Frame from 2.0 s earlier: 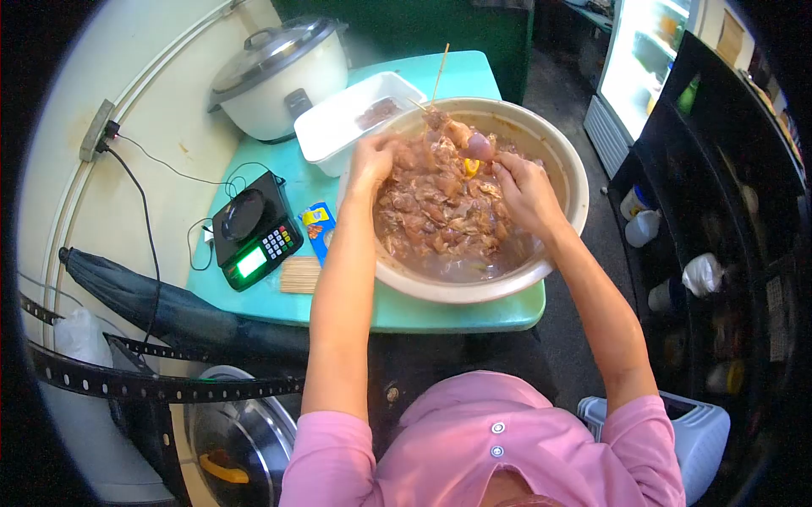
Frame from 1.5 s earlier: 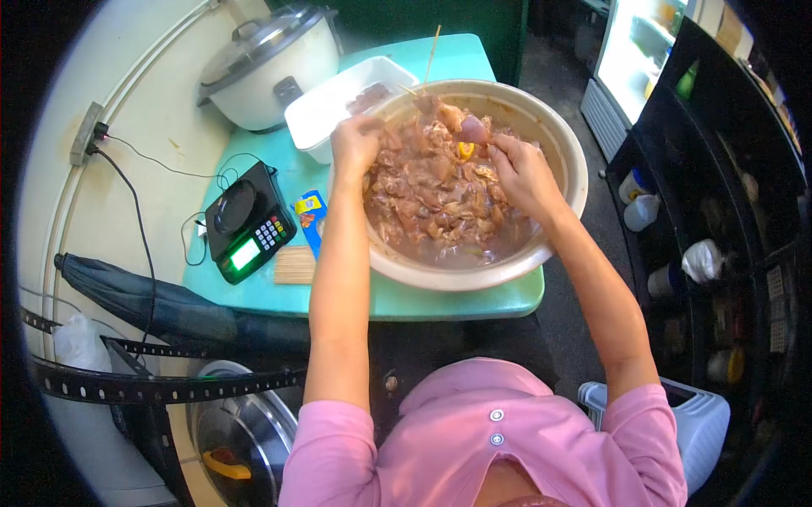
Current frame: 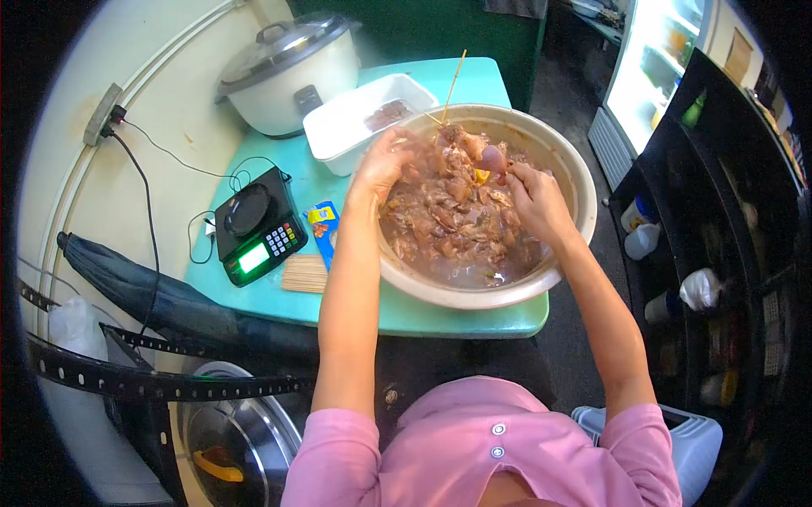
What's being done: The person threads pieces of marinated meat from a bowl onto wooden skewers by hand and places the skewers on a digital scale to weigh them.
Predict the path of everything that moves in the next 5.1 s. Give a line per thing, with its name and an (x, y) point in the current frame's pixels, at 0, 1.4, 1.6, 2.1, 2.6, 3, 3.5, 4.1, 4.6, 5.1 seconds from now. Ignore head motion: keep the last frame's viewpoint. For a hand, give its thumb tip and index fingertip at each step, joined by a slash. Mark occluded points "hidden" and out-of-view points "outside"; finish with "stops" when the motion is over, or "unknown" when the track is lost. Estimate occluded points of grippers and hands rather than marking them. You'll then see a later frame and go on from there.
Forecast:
wooden skewer with meat: (472, 144) (476, 143) (478, 143) (482, 143) (481, 143) (480, 144) (480, 143) (488, 135) (485, 140) (474, 150)
piece of marinated meat: hidden hidden hidden (447, 203) (422, 176) (424, 162) (410, 142) (435, 112) (424, 129) (417, 126)
left hand: (413, 149)/(418, 135) (416, 159)/(421, 151) (439, 201)/(440, 184) (453, 202)/(447, 189) (424, 162)/(436, 153) (422, 148)/(430, 143) (402, 123)/(408, 111) (434, 100)/(434, 99) (418, 106)/(424, 103) (411, 103)/(415, 100)

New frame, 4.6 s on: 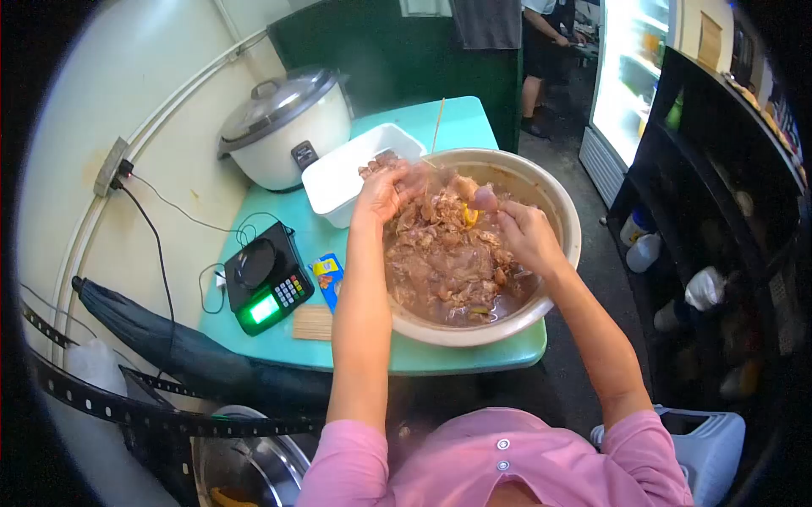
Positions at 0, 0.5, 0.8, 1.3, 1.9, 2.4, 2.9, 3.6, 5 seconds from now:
wooden skewer with meat: (466, 188) (457, 198) (455, 200) (455, 200) (455, 199) stops
piece of marinated meat: (411, 181) (405, 178) (404, 174) (403, 173) (409, 171) (426, 171) (412, 168) (415, 168) (410, 172)
right hand: (504, 212)/(499, 213) (496, 220)/(495, 223) (494, 222)/(495, 225) (494, 220)/(495, 224) (493, 222)/(491, 223) (490, 220)/(489, 224) (487, 220)/(487, 224) stops

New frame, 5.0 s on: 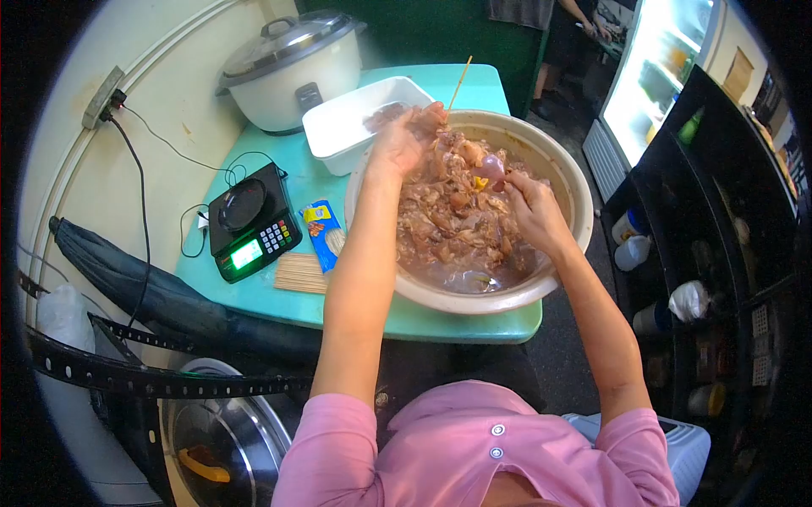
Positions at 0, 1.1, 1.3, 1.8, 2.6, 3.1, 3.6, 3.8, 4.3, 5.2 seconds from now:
wooden skewer with meat: (471, 152) (470, 151) (473, 151) (473, 151) (484, 124) (488, 133) (495, 132) (499, 132) (493, 138) (485, 96)
piece of marinated meat: (428, 123) (428, 126) (437, 126) (441, 129) (464, 86) (466, 94) (482, 89) (484, 88) (472, 93) (453, 53)
left hand: (416, 104)/(425, 100) (424, 102)/(436, 101) (430, 102)/(443, 102) (437, 102)/(445, 102) (502, 135)/(506, 129) (489, 115)/(492, 109) (512, 149)/(504, 112) (512, 148)/(508, 109) (490, 122)/(493, 108) (464, 141)/(460, 120)
right hand: (510, 184)/(503, 182) (509, 184)/(502, 183) (510, 182)/(505, 184) (513, 184)/(513, 185) (521, 182)/(520, 173) (523, 185)/(523, 175) (528, 187)/(524, 177) (527, 187)/(522, 179) (528, 190)/(523, 180) (519, 154)/(519, 148)

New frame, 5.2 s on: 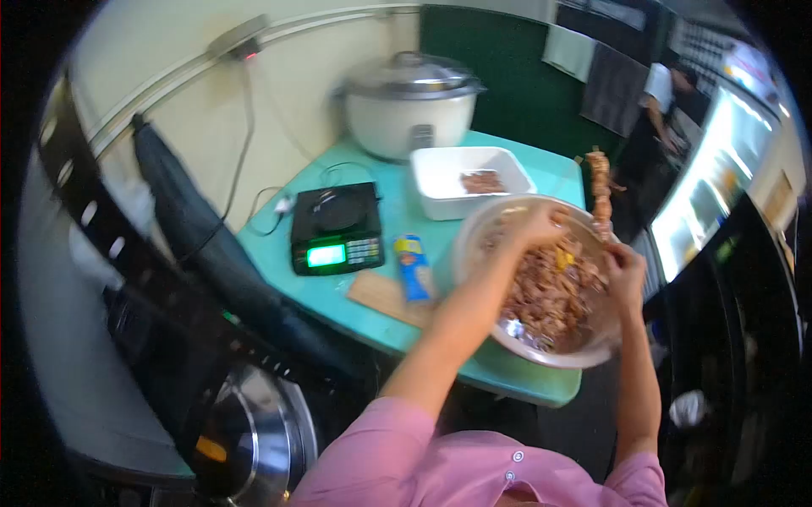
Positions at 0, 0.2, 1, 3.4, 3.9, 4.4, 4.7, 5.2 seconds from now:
wooden skewer with meat: (601, 200) (510, 147) (340, 204) stops
piece of marinated meat: (598, 164) (482, 117) (315, 200) stops
left hand: (565, 228)/(564, 210) (559, 246)/(559, 230) (562, 252)/(562, 239) unknown
right hand: (608, 250)/(607, 245) (553, 195)/(551, 187) (375, 203)/(375, 199) (421, 215)/(420, 212) stops

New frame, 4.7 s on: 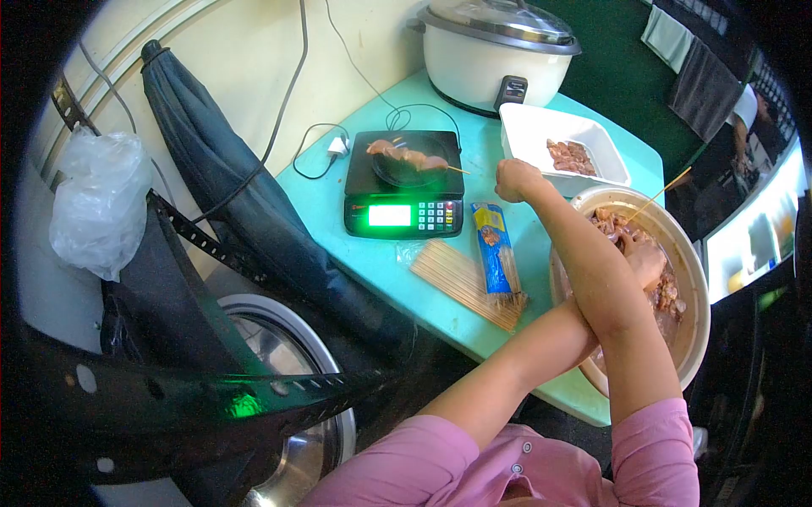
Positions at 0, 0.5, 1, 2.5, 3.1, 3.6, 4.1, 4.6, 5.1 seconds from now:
wooden skewer with meat: (414, 157) (414, 157) (414, 157) (510, 67) (703, 205) (695, 209) (695, 213) (676, 210) (676, 210)
piece of marinated meat: (379, 147) (379, 147) (379, 147) (463, 33) (702, 159) (693, 161) (693, 164) (668, 166) (668, 166)
left hand: (648, 272)/(649, 264) (646, 275)/(648, 265) (649, 273)/(651, 263) (662, 258)/(663, 245) (696, 211)/(698, 223) (695, 223)/(694, 230) (696, 231)/(695, 238) (685, 198)/(683, 205) (681, 202)/(683, 208)
right hand: (509, 186)/(505, 179) (510, 186)/(505, 180) (509, 186)/(505, 180) (561, 118)/(558, 118) (687, 253)/(682, 249) (681, 257)/(673, 254) (680, 258)/(672, 255) (671, 258)/(664, 251) (671, 263)/(665, 256)

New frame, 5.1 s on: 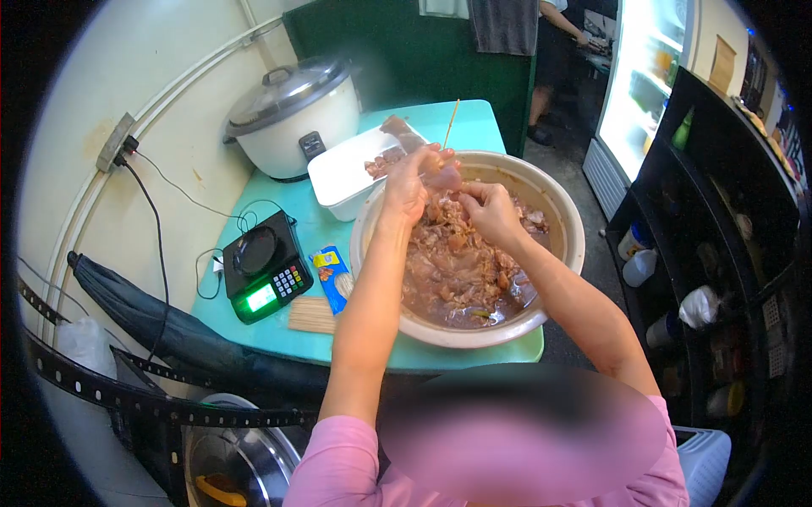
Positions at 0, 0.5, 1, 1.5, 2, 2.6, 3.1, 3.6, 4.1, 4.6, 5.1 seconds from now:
wooden skewer with meat: (422, 153) (425, 155) (422, 154) (425, 154) (422, 170) (426, 170) (422, 183) (425, 186) (427, 184) (484, 120) (472, 125)
piece of marinated meat: (395, 127) (398, 130) (394, 128) (399, 128) (388, 144) (392, 143) (395, 162) (400, 166) (402, 167) (464, 87) (448, 95)
left hand: (423, 143)/(438, 144) (429, 147)/(442, 149) (428, 145)/(441, 147) (436, 152)/(439, 145) (396, 147)/(411, 144) (402, 149)/(417, 146) (374, 148)/(391, 146) (383, 149)/(398, 150) (392, 146)/(400, 147) (431, 194)/(432, 190) (385, 220)/(383, 213)
right hand: (462, 195)/(456, 193) (462, 197)/(458, 196) (460, 192)/(454, 192) (462, 196)/(457, 194) (461, 204)/(453, 199) (461, 204)/(454, 199) (462, 209)/(458, 208) (461, 210)/(457, 209) (462, 206)/(455, 202) (504, 162)/(499, 160) (503, 164)/(497, 160)

